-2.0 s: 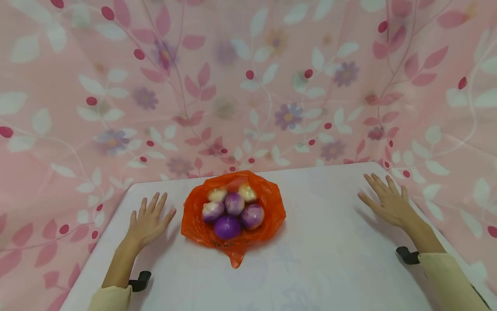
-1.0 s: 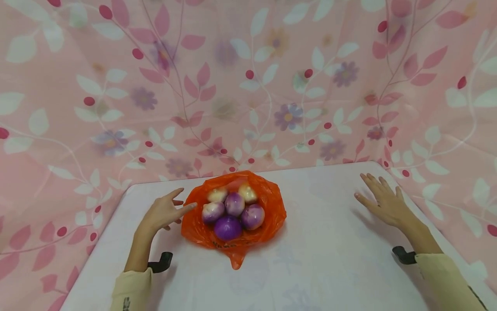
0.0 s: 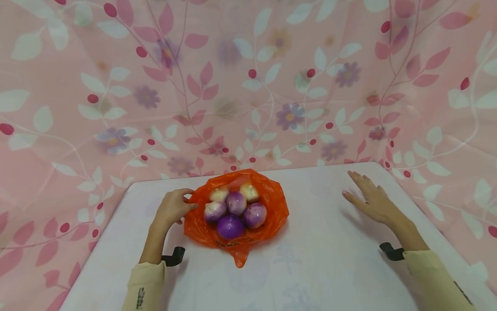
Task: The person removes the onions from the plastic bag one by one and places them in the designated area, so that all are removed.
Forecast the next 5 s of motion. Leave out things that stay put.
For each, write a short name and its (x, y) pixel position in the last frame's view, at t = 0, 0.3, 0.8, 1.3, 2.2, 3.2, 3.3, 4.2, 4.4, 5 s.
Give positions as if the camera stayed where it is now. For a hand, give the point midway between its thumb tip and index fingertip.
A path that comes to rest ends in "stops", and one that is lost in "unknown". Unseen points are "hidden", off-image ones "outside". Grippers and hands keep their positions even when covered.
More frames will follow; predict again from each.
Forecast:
purple onion with pale patches: (255, 215) (255, 215) (255, 215) (255, 215) (255, 215) (255, 216) (254, 216) (258, 213) (265, 208) (292, 193)
right hand: (347, 184) (334, 185) (310, 188) (286, 196) (265, 209) (257, 213) (256, 214) (259, 212) (267, 206) (296, 192)

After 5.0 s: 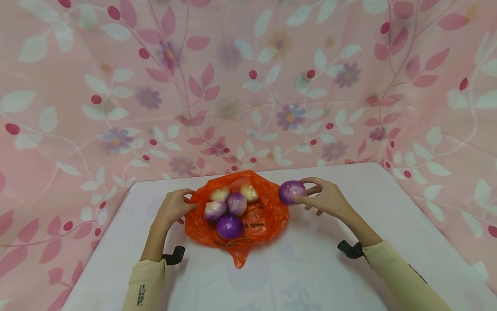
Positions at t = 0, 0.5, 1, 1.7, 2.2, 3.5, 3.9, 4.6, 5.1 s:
purple onion with pale patches: (292, 193) (306, 192) stops
right hand: (296, 192) (310, 191) (311, 192) (310, 191) (304, 192) (252, 218) (244, 220) (236, 224) (231, 228)

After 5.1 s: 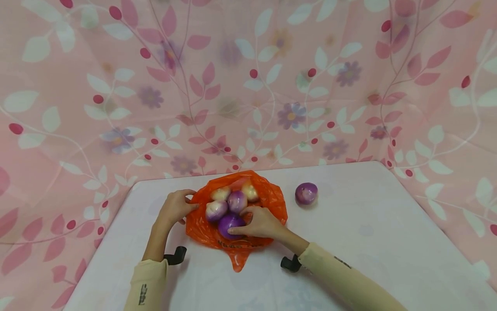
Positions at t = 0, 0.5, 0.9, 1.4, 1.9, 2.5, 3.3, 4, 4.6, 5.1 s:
dark violet onion: (231, 226) (235, 226) (246, 220) (270, 211) (301, 197) (326, 190) (334, 194) stops
right hand: (233, 227) (236, 226) (247, 219) (273, 209) (306, 196) (332, 189) (340, 192) (336, 190) (338, 184) (321, 183)

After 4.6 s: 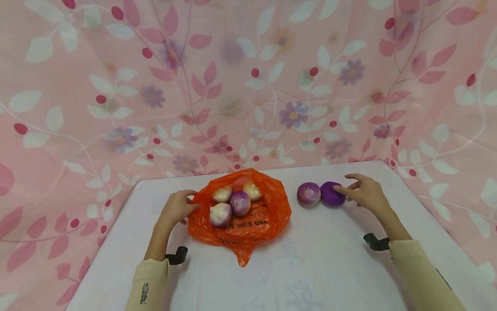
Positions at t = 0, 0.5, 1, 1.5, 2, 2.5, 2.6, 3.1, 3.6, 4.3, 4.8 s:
right hand: (340, 184) (323, 182) (303, 186) (286, 189) (274, 189) (265, 192) (263, 193) (253, 199) (246, 198) (241, 199) (237, 199)

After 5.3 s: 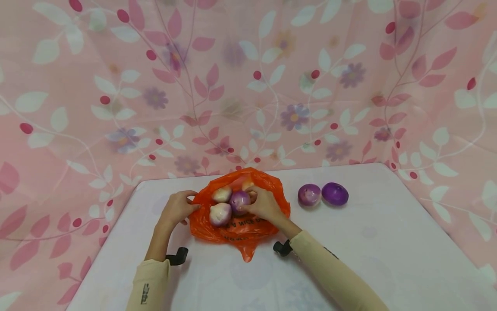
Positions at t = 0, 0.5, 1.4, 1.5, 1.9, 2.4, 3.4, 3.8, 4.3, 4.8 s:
light purple onion: (241, 203) (248, 202) (275, 191) (280, 190) (299, 185) (330, 175) (362, 184) (360, 192) stops
right hand: (239, 201) (247, 200) (278, 189) (283, 188) (304, 184) (337, 174) (369, 182) (366, 189) (372, 187) (360, 180)

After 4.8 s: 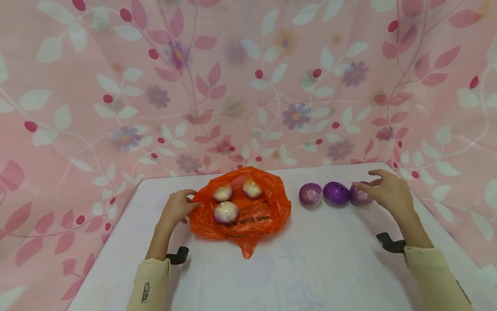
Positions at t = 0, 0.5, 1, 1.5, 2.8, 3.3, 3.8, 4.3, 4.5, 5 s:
right hand: (362, 180) (323, 182) (293, 190) (275, 196) (241, 206) (232, 211) (226, 213) (223, 212) (222, 212) (227, 212)

